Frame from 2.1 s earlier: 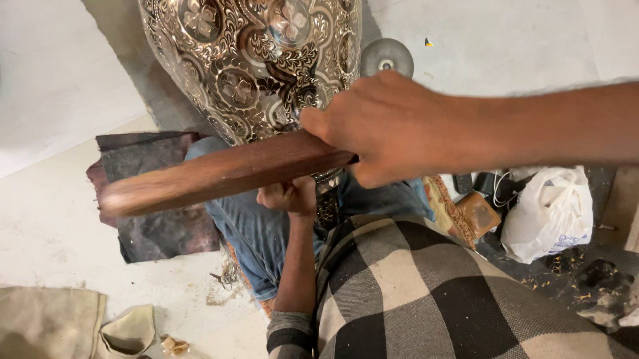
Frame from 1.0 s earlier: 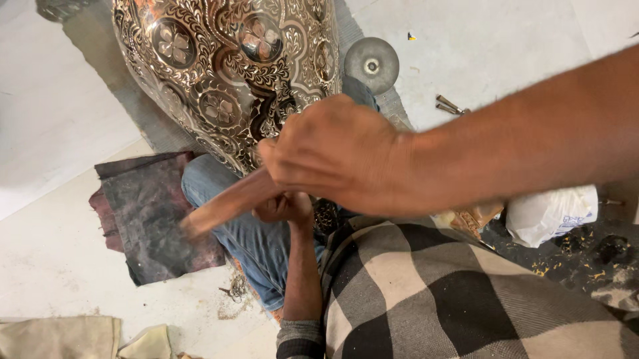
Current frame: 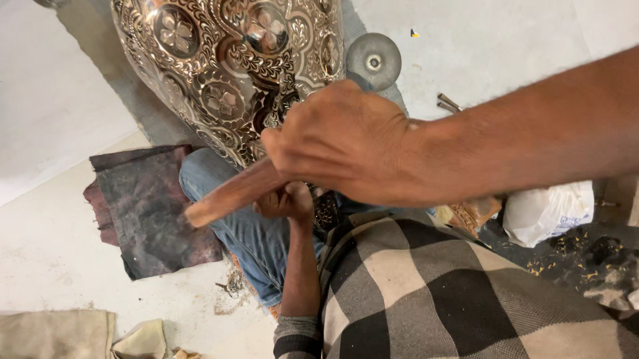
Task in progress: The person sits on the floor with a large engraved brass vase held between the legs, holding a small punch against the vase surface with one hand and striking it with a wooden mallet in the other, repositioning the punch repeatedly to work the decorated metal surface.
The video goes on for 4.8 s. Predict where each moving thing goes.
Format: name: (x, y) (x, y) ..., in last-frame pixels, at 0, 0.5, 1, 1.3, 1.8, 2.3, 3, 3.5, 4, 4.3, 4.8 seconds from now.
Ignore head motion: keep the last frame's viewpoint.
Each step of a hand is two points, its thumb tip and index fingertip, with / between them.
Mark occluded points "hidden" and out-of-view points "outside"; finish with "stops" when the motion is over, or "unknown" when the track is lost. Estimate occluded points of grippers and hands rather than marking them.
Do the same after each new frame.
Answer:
wooden mallet stick: (255, 182) (223, 213) (235, 193) (206, 216) (231, 194) (175, 207) (214, 212) (237, 185) (199, 220) (232, 190) (231, 190)
left hand: (283, 170)/(288, 172) (290, 164)/(292, 171) (282, 170)/(288, 174) (288, 165)/(290, 173) (277, 168)/(275, 167) (288, 158)/(274, 163) (299, 159)/(293, 165) (295, 159)/(294, 166) (288, 161)/(291, 169) (285, 163)/(290, 170) (283, 166)/(292, 187)
right hand: (303, 143)/(312, 128) (305, 146)/(290, 126) (314, 150)/(310, 129) (300, 159)/(299, 141) (317, 151)/(310, 136) (325, 168)/(294, 144) (288, 148)/(294, 135) (298, 143)/(286, 125) (293, 147)/(295, 131) (297, 151)/(303, 132) (314, 124)/(307, 116)

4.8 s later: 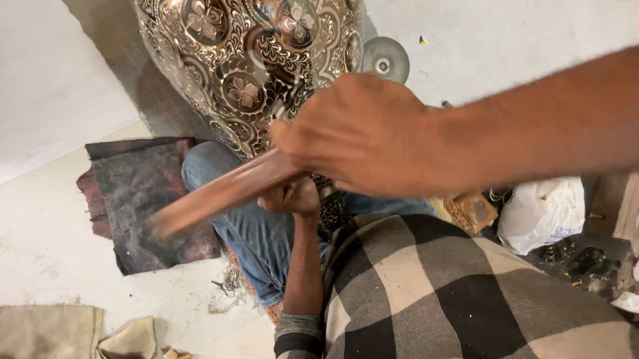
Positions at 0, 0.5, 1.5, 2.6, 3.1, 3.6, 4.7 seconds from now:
wooden mallet stick: (240, 185) (227, 200) (215, 195) (340, 80) (316, 115) (311, 119) (323, 112)
left hand: (286, 165)/(294, 186) (286, 165)/(293, 175) (296, 162)/(293, 181) (296, 138)/(299, 127) (294, 134)/(300, 124) (304, 134)/(310, 129) (306, 152)/(313, 128)
right hand: (327, 123)/(321, 114) (330, 139)/(306, 110) (273, 169)/(276, 139) (388, 153)/(390, 122) (415, 126)/(402, 100) (418, 125)/(408, 97) (425, 129)/(412, 103)

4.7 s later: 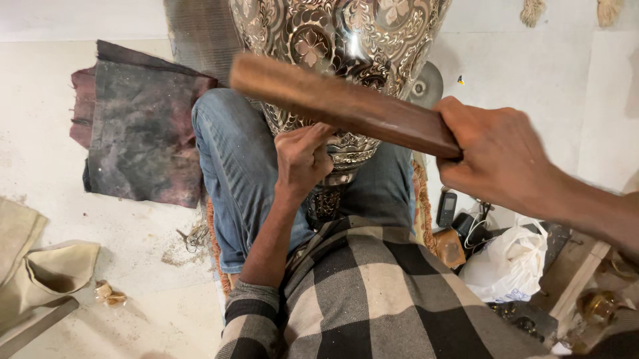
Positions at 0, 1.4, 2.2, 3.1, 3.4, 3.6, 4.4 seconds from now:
wooden mallet stick: (351, 107) (333, 101) (345, 75) (322, 103) (307, 104) (307, 111) (307, 115)
small metal punch: (332, 131) hidden (310, 112) hidden hidden hidden hidden
left hand: (318, 138)/(336, 118) (318, 134)/(331, 114) (323, 128)/(314, 102) (309, 129)/(317, 114) (306, 131)/(315, 121) (303, 133)/(313, 124) (300, 137)/(315, 126)
right hand: (439, 159)/(437, 130) (432, 152)/(427, 118) (413, 150)/(412, 121) (430, 153)/(429, 126) (426, 161)/(422, 130) (425, 161)/(421, 129) (432, 157)/(425, 135)

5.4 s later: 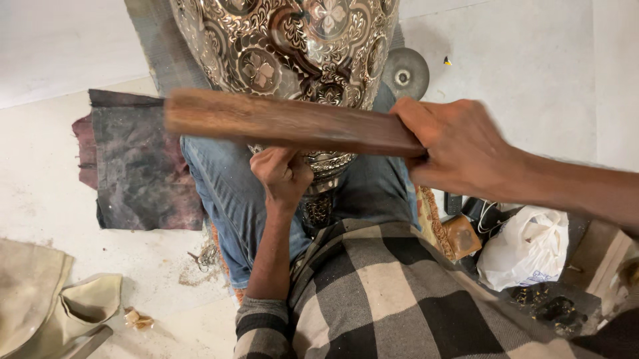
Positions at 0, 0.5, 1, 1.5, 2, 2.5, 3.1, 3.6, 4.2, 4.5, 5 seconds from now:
wooden mallet stick: (300, 126) (308, 126) (295, 122) (273, 93) (277, 108) (297, 111) (295, 100) (315, 101) (293, 66) (261, 81) (294, 113)
small metal punch: hidden hidden hidden (297, 133) hidden hidden hidden (310, 129) (293, 124) (298, 126) (301, 139)
left hand: (291, 148)/(303, 132) (286, 140)/(297, 133) (291, 141)/(296, 132) (290, 133)/(291, 123) (293, 135)/(295, 126) (291, 134)/(300, 121) (290, 133)/(297, 123) (289, 132)/(300, 119) (286, 128)/(286, 114) (286, 134)/(289, 113) (292, 135)/(299, 120)
right hand: (412, 159)/(406, 128) (421, 138)/(408, 110) (409, 138)/(398, 112) (401, 147)/(389, 119) (405, 140)/(394, 115) (410, 141)/(398, 114) (407, 146)/(403, 118) (410, 145)/(405, 116) (407, 131)/(404, 100) (394, 130)/(378, 96) (404, 130)/(398, 103)

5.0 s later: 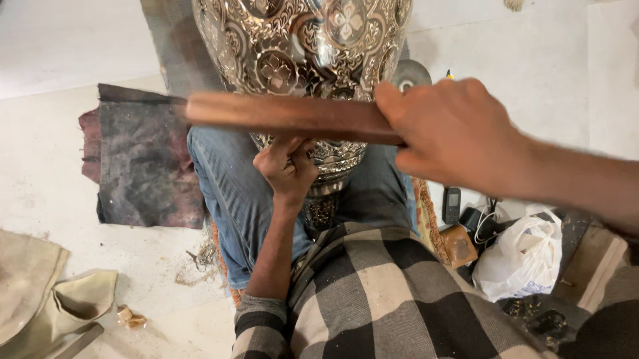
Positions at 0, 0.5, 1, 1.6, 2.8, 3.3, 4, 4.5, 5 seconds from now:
wooden mallet stick: (302, 117) (284, 58) (284, 110) (271, 111) (280, 112) (300, 97) (206, 60) (204, 57) (282, 62)
small metal punch: (306, 143) (299, 129) hidden hidden hidden (292, 130) (289, 128) (292, 128) (263, 132)
left hand: (297, 138)/(304, 124) (291, 128)/(293, 118) (284, 137)/(283, 119) (282, 142)/(290, 126) (286, 145)/(292, 128) (286, 134)/(288, 118) (284, 149)/(283, 116) (288, 142)/(284, 120) (290, 143)/(268, 125)
right hand: (408, 138)/(403, 112) (381, 133)/(375, 100) (403, 126)/(380, 98) (394, 123)/(378, 104) (423, 136)/(413, 115) (425, 125)/(416, 102) (384, 124)/(371, 94) (388, 118)/(376, 91) (377, 133)/(377, 106)

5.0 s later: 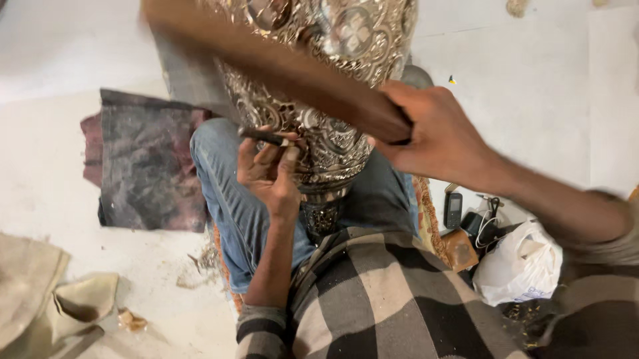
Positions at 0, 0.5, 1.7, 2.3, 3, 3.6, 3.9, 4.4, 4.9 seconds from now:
wooden mallet stick: (285, 68) (330, 111) (276, 123) (299, 135) (295, 119) (319, 115) (302, 97) (303, 122) (328, 112)
small metal punch: (265, 137) (312, 142) hidden hidden hidden hidden (307, 132) (309, 136) (311, 140)
left hand: (292, 148)/(270, 129) (302, 143)/(305, 134) (299, 150)/(299, 129) (297, 156)/(306, 140) (300, 150)/(309, 136) (296, 141)/(307, 134) (295, 139)/(300, 121) (293, 146)/(301, 128) (299, 137)/(308, 126)
right hand: (379, 139)/(379, 113) (398, 171)/(394, 142) (424, 152)/(414, 128) (429, 153)/(418, 126) (420, 151)/(411, 129) (422, 141)/(423, 122) (415, 145)/(411, 118) (410, 146)/(399, 118) (385, 169)/(381, 141)

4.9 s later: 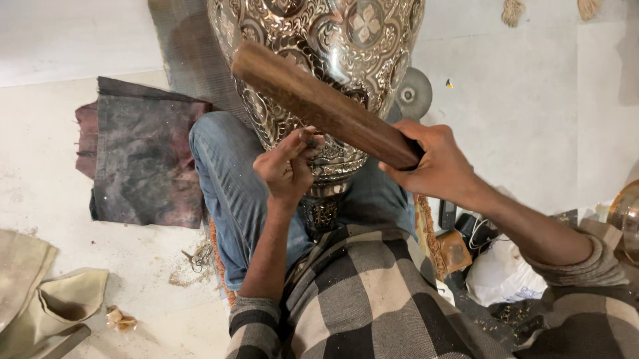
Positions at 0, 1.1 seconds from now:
wooden mallet stick: (329, 110) (323, 125)
right hand: (385, 168)/(381, 140) (412, 164)/(415, 137)

